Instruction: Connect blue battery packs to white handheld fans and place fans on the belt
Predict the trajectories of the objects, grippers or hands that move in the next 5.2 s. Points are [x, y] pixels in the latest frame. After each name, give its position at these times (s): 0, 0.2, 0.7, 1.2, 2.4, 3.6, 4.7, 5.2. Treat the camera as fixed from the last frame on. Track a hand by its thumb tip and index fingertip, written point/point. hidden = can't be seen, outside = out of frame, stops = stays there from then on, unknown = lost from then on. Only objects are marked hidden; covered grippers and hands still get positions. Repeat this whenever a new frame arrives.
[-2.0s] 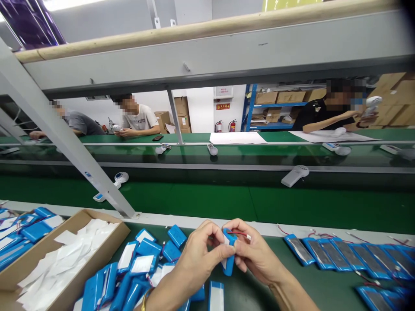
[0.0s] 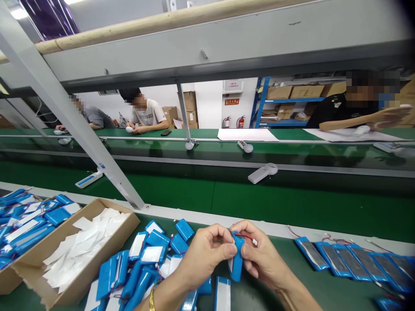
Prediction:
blue battery pack: [237, 257] [235, 257] [234, 256] [232, 252] [220, 252] [219, 254] hidden hidden
white handheld fan: [263, 174] [263, 174] [263, 174] [263, 174] [263, 174] [263, 174] [263, 174] [165, 159]
white backing paper strip: [231, 262] [229, 262] [229, 260] [227, 256] [217, 253] [218, 256] [109, 216] hidden
left hand: [240, 249]/[230, 245] [239, 248]/[230, 247] [237, 241]/[228, 247] [233, 234]/[226, 245] [220, 235]/[219, 238] [215, 234]/[214, 244] [106, 219]/[111, 211] [170, 168]/[167, 162]
right hand: [241, 246]/[233, 236] [240, 247]/[232, 236] [238, 247]/[232, 235] [235, 242]/[231, 233] [229, 249]/[221, 231] [228, 246]/[219, 235] unknown

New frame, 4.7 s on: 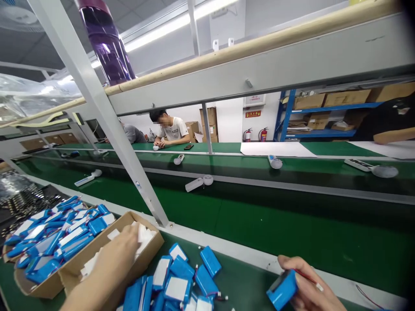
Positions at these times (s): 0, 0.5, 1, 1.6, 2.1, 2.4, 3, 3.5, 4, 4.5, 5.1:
blue battery pack: hidden hidden hidden outside [273, 242] [245, 222] [126, 214] stops
white handheld fan: [199, 183] [193, 179] [234, 195] [328, 282] [274, 225] [246, 213] [129, 210] stops
blue battery pack: outside outside outside outside outside outside [302, 300] [285, 309] outside outside outside
white backing paper strip: outside outside outside outside outside outside [298, 301] [276, 303] outside outside [269, 305]
left hand: [139, 235]/[143, 226] [195, 183]/[192, 177] [235, 191]/[236, 191] [298, 243]/[304, 240] [270, 212]/[273, 217] [247, 203]/[244, 202] [278, 303]/[271, 268] [269, 281]/[258, 277] [288, 299]/[271, 291] [286, 297]/[273, 297] [287, 291]/[275, 297]

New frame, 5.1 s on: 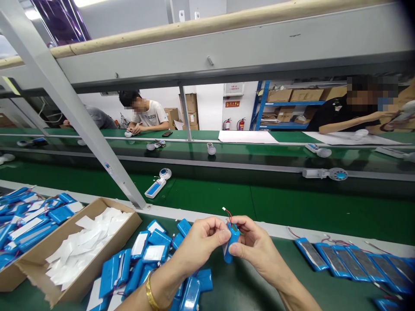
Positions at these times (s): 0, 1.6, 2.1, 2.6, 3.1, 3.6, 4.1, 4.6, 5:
blue battery pack: [231, 243] hidden hidden [282, 240] [266, 275] [242, 253] [241, 247] [209, 194] [197, 193]
white handheld fan: [325, 174] [292, 162] [287, 170] [271, 193] [255, 234] [248, 233] [245, 224] [210, 186] [199, 186]
white backing paper strip: [226, 247] hidden hidden [147, 184] stops
left hand: [235, 230]/[228, 238] [270, 169]/[275, 162] [285, 174]/[282, 167] [275, 188]/[264, 187] [258, 212]/[248, 214] [250, 210]/[244, 216] [241, 203]/[237, 208] [212, 177]/[211, 179] [202, 183]/[204, 178]

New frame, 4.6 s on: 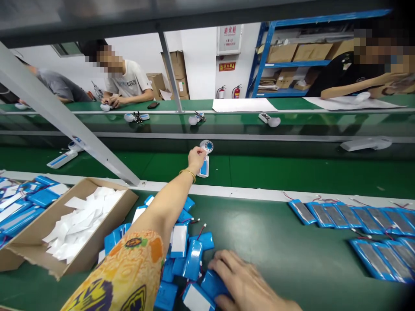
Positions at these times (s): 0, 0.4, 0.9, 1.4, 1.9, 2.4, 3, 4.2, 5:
blue battery pack: [204, 168] [191, 166] [57, 159] stops
white handheld fan: [205, 159] [193, 159] [59, 154] stops
blue battery pack: [213, 286] [207, 281] [222, 232] [240, 234] [239, 231] [239, 231] [236, 228] [232, 222] [230, 222]
left hand: [206, 150]/[205, 152] [196, 156]/[198, 151] [227, 233]/[216, 229] [243, 224]/[228, 224] [242, 221]/[228, 221] [234, 210]/[229, 220] [231, 207]/[226, 218] [221, 215]/[227, 225] [221, 217]/[220, 229]
right hand: [225, 298]/[209, 274] [218, 284]/[209, 275] [223, 233]/[220, 205] [236, 233]/[231, 204] [238, 230]/[231, 203] [240, 228]/[232, 202] [238, 226]/[230, 202] [229, 222]/[228, 202] [228, 225]/[226, 205]

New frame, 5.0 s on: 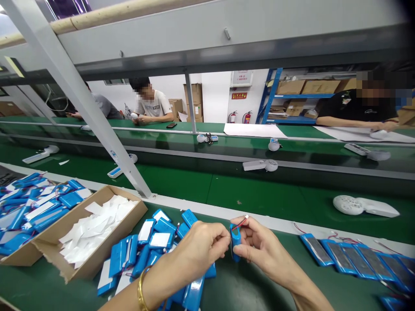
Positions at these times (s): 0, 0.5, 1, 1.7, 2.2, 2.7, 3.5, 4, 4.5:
blue battery pack: [235, 242] [234, 239] [233, 240] [231, 241] [230, 239] [224, 238] hidden hidden [231, 270]
white handheld fan: [260, 165] [260, 165] [260, 165] [260, 165] [260, 165] [260, 165] [197, 156] [196, 152] [228, 188]
blue battery pack with gray pad: [316, 250] [316, 250] [316, 250] [316, 250] [316, 250] [316, 250] [316, 250] [313, 239] [260, 215]
left hand: [227, 239]/[225, 251] [225, 236]/[225, 251] [223, 239]/[225, 249] [221, 237]/[223, 251] [220, 238]/[220, 249] [201, 221]/[205, 229] [195, 160]/[194, 153] [198, 155]/[197, 153] [230, 182]/[233, 176]
right hand: [234, 247]/[233, 227] [232, 243]/[232, 225] [231, 247]/[231, 226] [229, 246]/[228, 226] [228, 244]/[228, 226] [225, 238]/[223, 218] unknown

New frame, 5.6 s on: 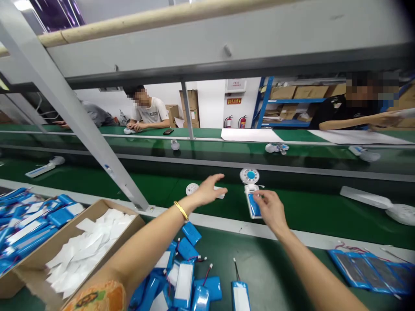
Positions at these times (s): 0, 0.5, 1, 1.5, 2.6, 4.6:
white handheld fan: [202, 191] [196, 190] [177, 190] [177, 190] [177, 190] hidden
blue battery pack: [191, 233] [193, 234] [205, 223] [207, 237] [203, 232] [215, 253]
left hand: [226, 191]/[224, 178] [190, 198]/[190, 181] [187, 214]/[187, 219] [206, 238]/[197, 236] [192, 230]/[193, 240] unknown
right hand: [257, 197]/[254, 195] [200, 222]/[198, 215] [202, 216]/[199, 211] [205, 230]/[201, 217] [198, 226]/[195, 214] [344, 250]/[329, 246]

